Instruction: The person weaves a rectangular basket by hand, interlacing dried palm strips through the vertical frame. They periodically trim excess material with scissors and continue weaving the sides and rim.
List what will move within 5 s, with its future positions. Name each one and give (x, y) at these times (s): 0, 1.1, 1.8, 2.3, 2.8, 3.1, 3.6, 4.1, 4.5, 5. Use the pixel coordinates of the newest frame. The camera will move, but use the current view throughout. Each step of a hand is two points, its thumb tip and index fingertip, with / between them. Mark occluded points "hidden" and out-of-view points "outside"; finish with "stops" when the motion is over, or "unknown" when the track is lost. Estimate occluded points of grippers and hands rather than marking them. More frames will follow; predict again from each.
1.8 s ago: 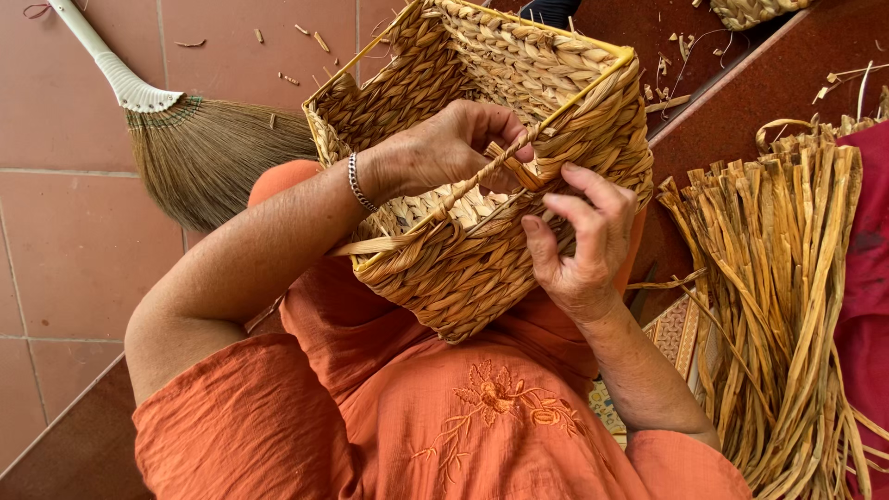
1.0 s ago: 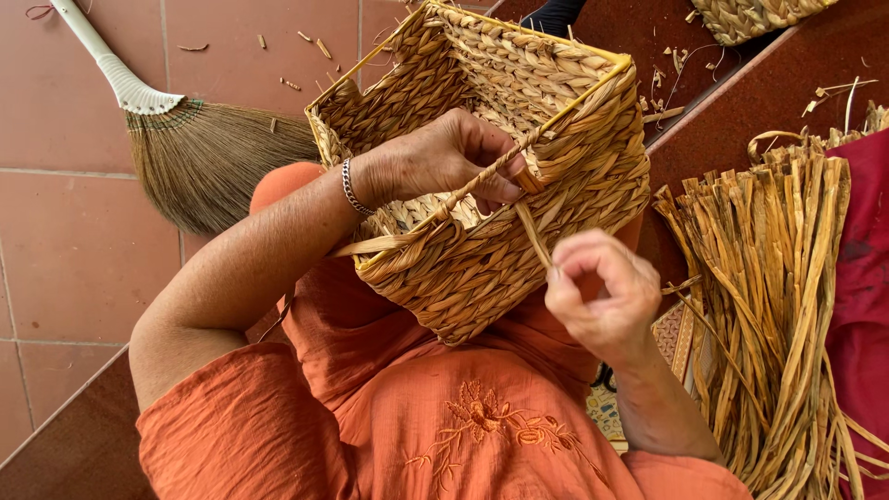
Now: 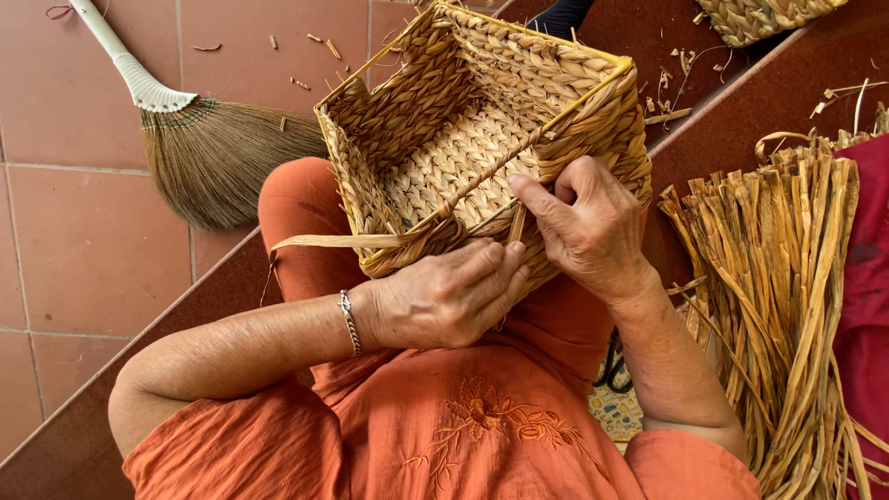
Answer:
short dried palm strip: (518, 225) (495, 185) (502, 171) (509, 174) (512, 184) (516, 187) (514, 187) (529, 232) (522, 234) (511, 227)
left hand: (491, 298)/(521, 263) (493, 179)/(514, 147) (471, 159)/(459, 144) (497, 154)/(510, 156) (511, 189)/(516, 184) (516, 180)/(519, 178) (508, 197)/(528, 187) (463, 153)/(485, 126) (502, 288)/(521, 239) (481, 305)/(501, 272)
right hand: (530, 199)/(510, 176) (485, 221)/(509, 180) (540, 216)/(526, 193) (534, 217)/(527, 200) (537, 222)/(524, 203) (541, 222)/(529, 206) (517, 210)/(538, 199) (548, 247)/(550, 252) (534, 293)/(539, 292) (524, 202)/(522, 185)

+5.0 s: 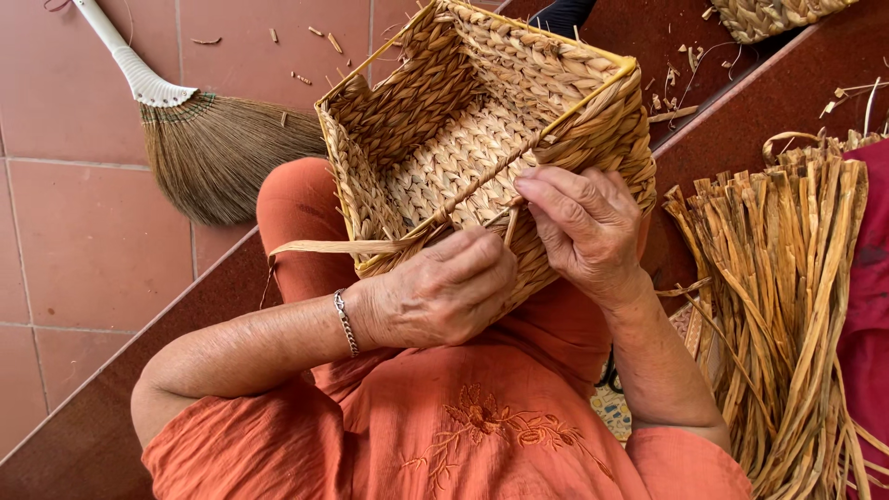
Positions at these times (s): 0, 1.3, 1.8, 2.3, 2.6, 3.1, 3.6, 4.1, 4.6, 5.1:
short dried palm strip: (511, 226) (497, 191) (496, 201) (499, 191) (505, 188) (506, 187) (506, 186) (504, 222) (499, 202) (494, 182)
left hand: (480, 305)/(500, 273) (474, 189)/(481, 179) (462, 198)/(491, 168) (466, 192)/(484, 177) (477, 181)/(491, 169) (496, 192)/(497, 180) (493, 198)/(513, 178) (473, 281)/(492, 241) (461, 243)/(459, 226) (488, 151)/(486, 133)
right hand: (524, 201)/(523, 184) (509, 233)/(509, 211) (496, 241)/(513, 211) (496, 237)/(507, 202) (500, 238)/(505, 218) (501, 240)/(503, 218) (517, 215)/(520, 215) (506, 269)/(514, 270) (504, 215)/(508, 204) (485, 231)/(499, 190)

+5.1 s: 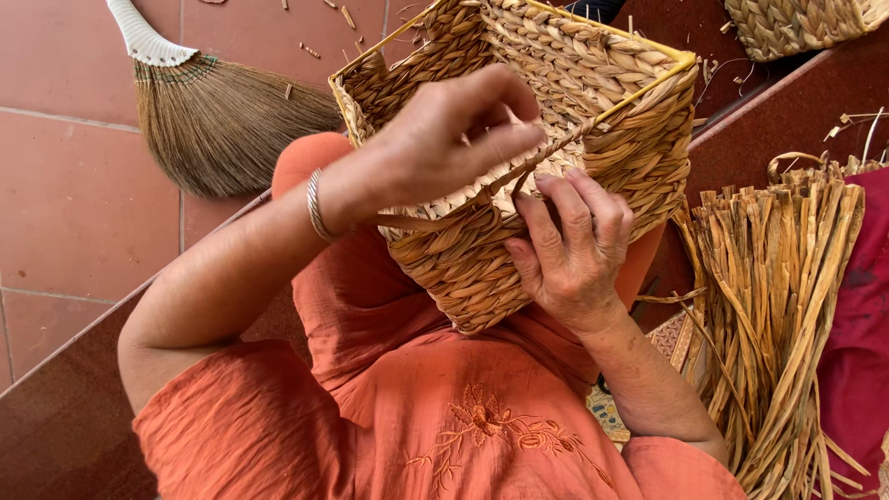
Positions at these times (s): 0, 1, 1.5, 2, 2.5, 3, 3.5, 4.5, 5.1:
short dried palm strip: (521, 183) (512, 201) (515, 203) (512, 205) (513, 218) (513, 235) (510, 218) (493, 171) (503, 171)
left hand: (520, 151)/(518, 131) (496, 195)/(501, 192) (506, 206)/(514, 200) (499, 211)/(520, 211) (504, 157)/(528, 153) (488, 214)/(539, 143) (493, 212)/(542, 139) (492, 196)/(509, 176) (509, 197)/(517, 176)
right hand: (506, 234)/(525, 193) (502, 247)/(515, 225) (512, 241)/(514, 228) (516, 226)/(525, 218) (520, 230)/(530, 233) (513, 248)/(526, 230) (509, 221)/(519, 212) (494, 243)/(505, 201) (519, 207)/(522, 195)

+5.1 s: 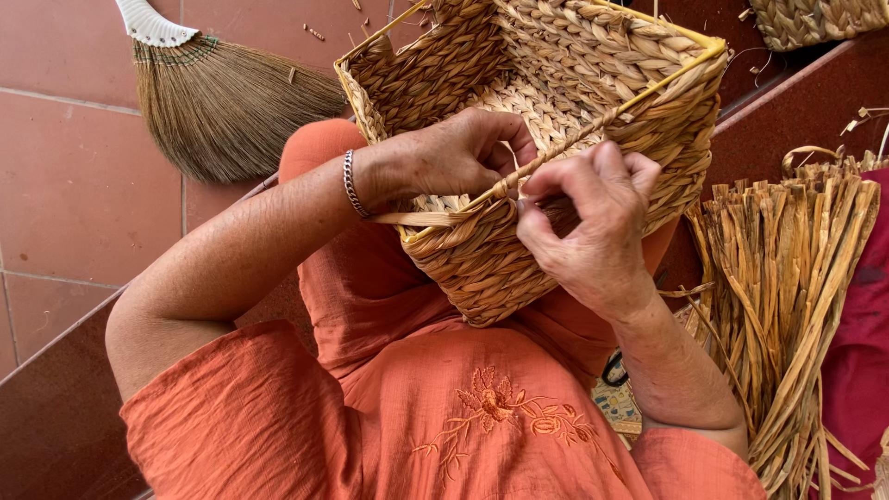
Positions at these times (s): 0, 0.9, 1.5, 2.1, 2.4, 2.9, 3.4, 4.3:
short dried palm strip: (513, 167) (505, 200) (508, 208) (515, 208) (517, 208) (509, 208) (512, 217) hidden
left hand: (517, 194)/(526, 173) (504, 201)/(515, 197) (505, 209)/(519, 206) (510, 204)/(523, 199) (513, 203)/(524, 195) (504, 207)/(515, 207) (493, 205)/(515, 209) (499, 236)/(521, 205)
right hand: (529, 203)/(532, 191) (531, 226)/(536, 212) (506, 251)/(520, 227) (510, 248)/(522, 225) (508, 248)/(520, 225) (510, 243)/(520, 222) (523, 229)/(536, 224) (538, 253)/(542, 234)

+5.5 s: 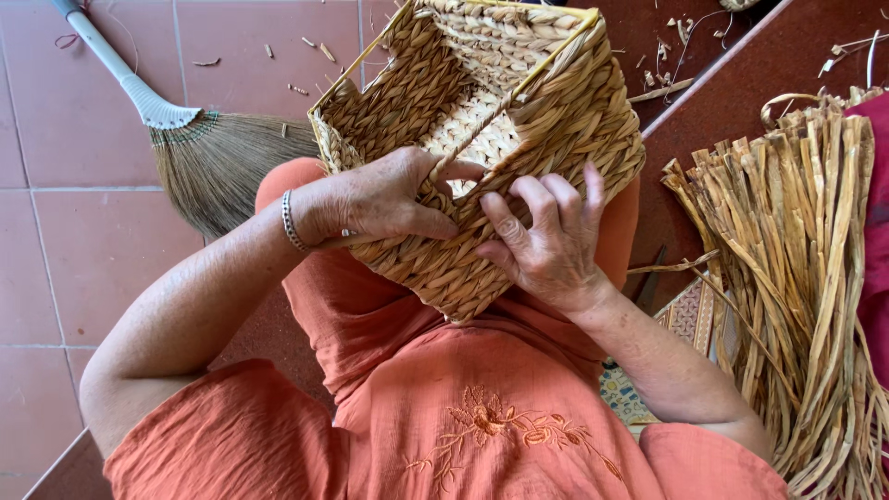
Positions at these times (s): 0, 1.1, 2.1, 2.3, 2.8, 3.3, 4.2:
rectangular woven basket: (481, 150) (481, 140) (519, 143) (520, 143) (527, 147) (511, 140) (507, 137)
long dried palm strip: (347, 242) (402, 233) (489, 197) (529, 193) (430, 162) (454, 154) (466, 190)
left hand: (450, 234)/(488, 169) (409, 247)/(389, 229) (489, 196)/(475, 181) (525, 179)/(510, 169) (382, 120)/(371, 114) (423, 131)/(450, 138) (509, 215)/(502, 199)
right hand: (473, 247)/(483, 192) (581, 205)/(663, 129) (563, 225)/(576, 209) (540, 224)/(559, 211) (554, 224)/(564, 211) (543, 240)/(528, 224) (521, 238)/(542, 219)

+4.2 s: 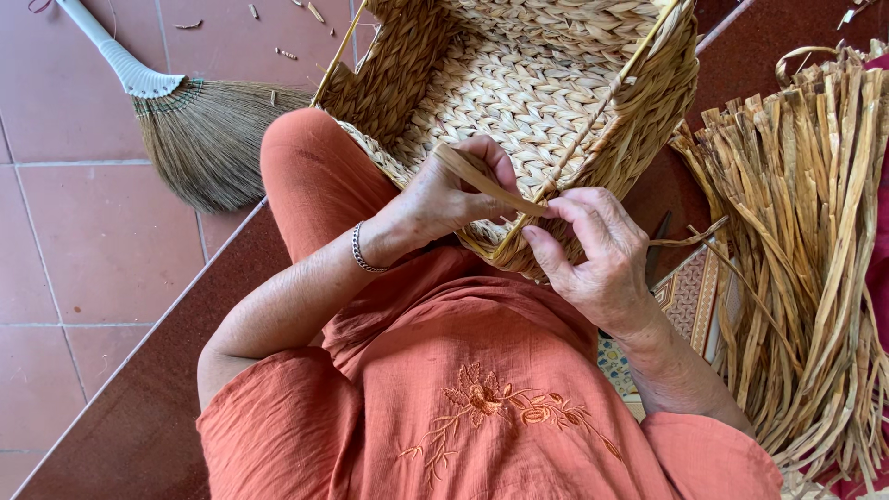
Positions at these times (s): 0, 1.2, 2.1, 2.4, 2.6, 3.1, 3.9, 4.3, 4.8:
long dried palm strip: (469, 172) (508, 207) (588, 320) (617, 329) (596, 346) (527, 371) (406, 135) (414, 119) (410, 133)
left hand: (516, 201)/(508, 183) (499, 184)/(502, 166) (526, 232)/(524, 185) (515, 239)/(526, 190) (518, 239)/(529, 190) (525, 264)/(526, 235) (367, 99)/(240, 37) (365, 51)/(241, 10) (383, 82)/(381, 79)
right hand: (529, 228)/(552, 208) (612, 258)/(612, 268) (549, 261)/(548, 280) (572, 254)/(586, 281) (568, 272)/(589, 296) (530, 325)/(548, 323) (538, 229)/(521, 216) stops

